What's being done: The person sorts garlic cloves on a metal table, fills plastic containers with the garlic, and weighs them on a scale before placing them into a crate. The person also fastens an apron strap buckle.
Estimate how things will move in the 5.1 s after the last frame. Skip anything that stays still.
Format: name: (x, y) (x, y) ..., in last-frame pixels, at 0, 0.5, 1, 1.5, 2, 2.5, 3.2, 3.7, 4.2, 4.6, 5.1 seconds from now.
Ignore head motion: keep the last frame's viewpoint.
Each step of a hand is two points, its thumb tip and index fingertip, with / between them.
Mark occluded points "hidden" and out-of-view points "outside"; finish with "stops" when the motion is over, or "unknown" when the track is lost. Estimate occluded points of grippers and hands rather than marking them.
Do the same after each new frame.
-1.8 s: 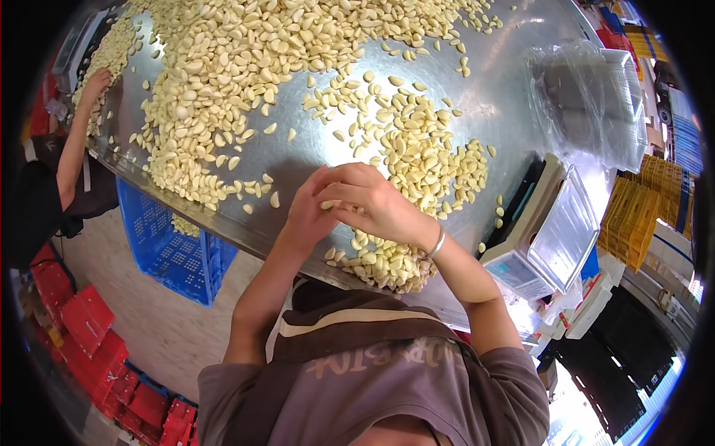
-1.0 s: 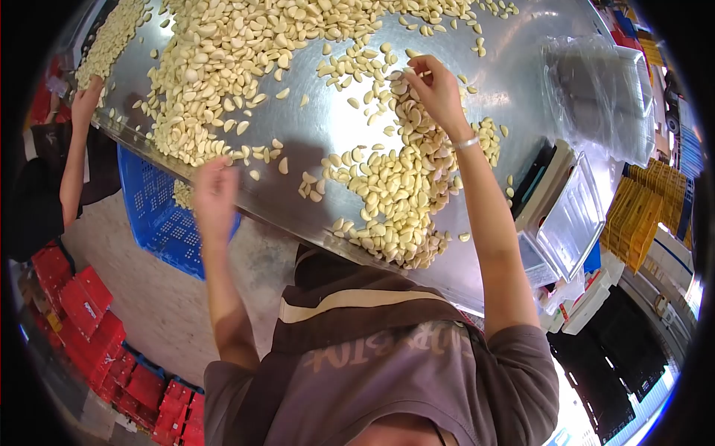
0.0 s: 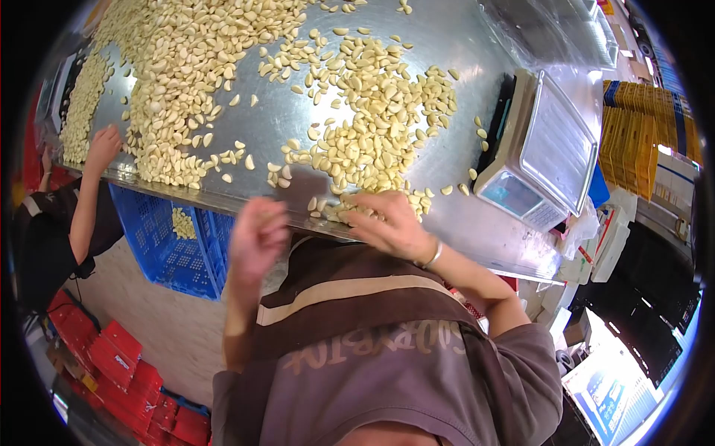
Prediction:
clear plastic clamshell container: hidden hidden hidden hidden hidden hidden hidden hidden (454, 0) outside outside
double handful of peeled garlic cloves: hidden hidden hidden hidden hidden hidden hidden hidden hidden (385, 99) (378, 117)
left hand: (259, 201)/(258, 211) (239, 198)/(226, 176) (339, 176)/(338, 162) (188, 192)/(179, 184) (332, 190)/(337, 151) (371, 161)/(371, 136) (396, 119)/(406, 80) (379, 63)/(380, 32) (347, 81)/(346, 47) (327, 80)/(326, 64) (350, 83)/(377, 83)
right hand: (358, 230)/(347, 214) (384, 227)/(366, 215) (375, 154)/(367, 127) (373, 228)/(355, 223) (369, 122)/(365, 96) (416, 128)/(422, 90) (585, 15)/(587, 12) outside/(593, 2) (448, 17)/(444, 10) (455, 60)/(457, 48) (405, 97)/(392, 89)

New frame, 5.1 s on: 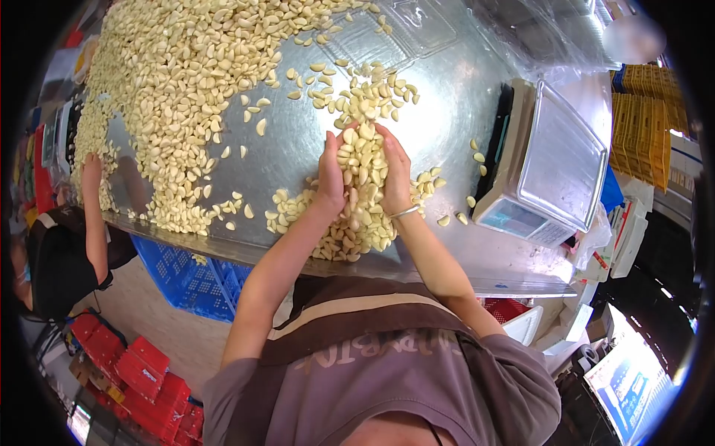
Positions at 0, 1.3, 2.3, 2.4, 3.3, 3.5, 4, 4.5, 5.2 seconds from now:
double handful of peeled garlic cloves: (362, 162) (361, 39) hidden hidden hidden hidden hidden hidden hidden
handful of peeled garlic cloves: hidden (366, 102) (371, 32) hidden hidden hidden hidden hidden hidden
left hand: (328, 132)/(359, 124) (339, 82)/(338, 74) (351, 14)/(352, 10) (342, 33)/(331, 17) (352, 141)/(358, 132) (263, 171)/(267, 158) (259, 191)/(266, 179) (154, 262)/(155, 253) (304, 85)/(294, 71)
right hand: (387, 138)/(375, 128) (398, 86)/(400, 77) (414, 11)/(407, 8) (430, 45)/(428, 45) (358, 155)/(358, 145) (350, 86)/(351, 79) (343, 66)/(343, 61) (349, 220)/(351, 179) (356, 179)/(357, 158)

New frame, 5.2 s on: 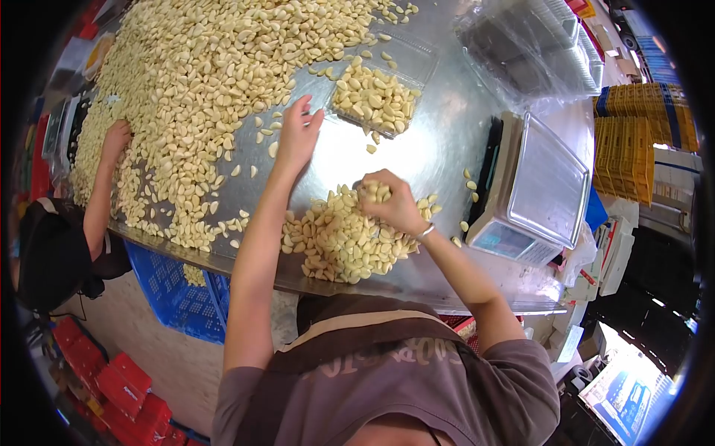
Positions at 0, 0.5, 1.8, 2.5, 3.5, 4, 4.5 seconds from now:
clear plastic clamshell container: (381, 89) (371, 113) (549, 187) stops
handful of peeled garlic cloves: (374, 193) (361, 111) hidden hidden hidden hidden hidden
handful of peeled garlic cloves: hidden hidden hidden hidden (401, 204) (465, 203) (550, 183)
left hand: (319, 113)/(310, 99) (325, 138)/(319, 117) (540, 151)/(540, 130) (341, 237)/(346, 190) (375, 244)/(391, 207) (342, 290)/(350, 260) (361, 308)/(369, 275)
right hand: (364, 202)/(365, 183) (350, 125)/(349, 94) (578, 226)/(578, 222) (498, 231)/(497, 227) (412, 179)/(399, 190) (480, 177)/(469, 184) (545, 180)/(545, 173)

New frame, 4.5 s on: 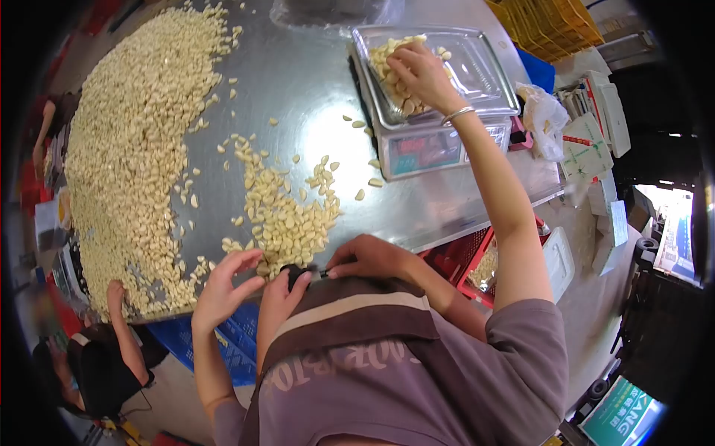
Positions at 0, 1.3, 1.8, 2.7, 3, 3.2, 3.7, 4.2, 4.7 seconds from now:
left hand: (262, 283)/(258, 252) (283, 284)/(282, 274) (296, 292)/(300, 284) (300, 302)/(307, 289) (294, 291)/(297, 286) (295, 289)/(288, 279) (287, 281)/(285, 273) (296, 310)/(301, 288) (300, 310)/(298, 294)
right hand: (390, 65)/(393, 60) (331, 285)/(330, 274) (326, 288)/(329, 277) (307, 278)/(318, 268) (308, 292)/(312, 274) (306, 302)/(310, 283) (305, 295)/(312, 298) (310, 252)/(307, 267) (302, 259)/(306, 267)

